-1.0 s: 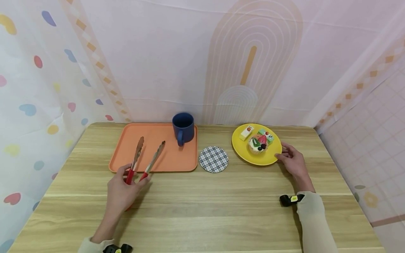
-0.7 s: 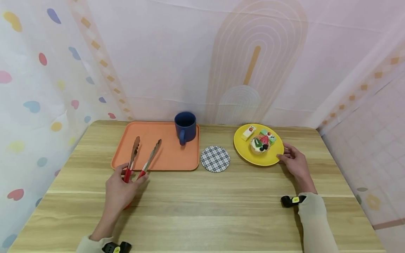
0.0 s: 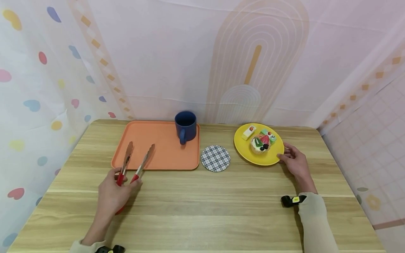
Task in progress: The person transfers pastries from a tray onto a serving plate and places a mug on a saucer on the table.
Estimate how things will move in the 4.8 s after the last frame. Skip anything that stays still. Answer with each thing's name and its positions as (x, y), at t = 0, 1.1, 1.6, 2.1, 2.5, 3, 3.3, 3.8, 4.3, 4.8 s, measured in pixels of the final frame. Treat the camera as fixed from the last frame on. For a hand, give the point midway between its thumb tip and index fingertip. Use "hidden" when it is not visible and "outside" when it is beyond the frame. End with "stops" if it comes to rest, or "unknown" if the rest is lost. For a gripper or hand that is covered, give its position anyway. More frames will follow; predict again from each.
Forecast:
left hand: (125, 174) (122, 184) (121, 175) (122, 167) (132, 157) (148, 150) (154, 146) (163, 142) (171, 139) (176, 135)
right hand: (271, 148) (270, 148) (271, 148) (271, 147) (271, 145) (265, 141) (261, 140) (244, 145) (232, 151) (220, 155)

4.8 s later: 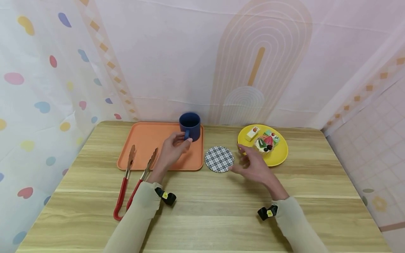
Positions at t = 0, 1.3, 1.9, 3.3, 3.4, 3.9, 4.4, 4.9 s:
dark blue mug: (190, 126) (190, 126) (191, 128) (207, 137) (208, 138) (216, 144) (219, 149) (219, 149)
left hand: (180, 136) (183, 137) (183, 140) (195, 153) (197, 154) (203, 160) (206, 163) (206, 162)
right hand: (224, 155) (216, 160) stops

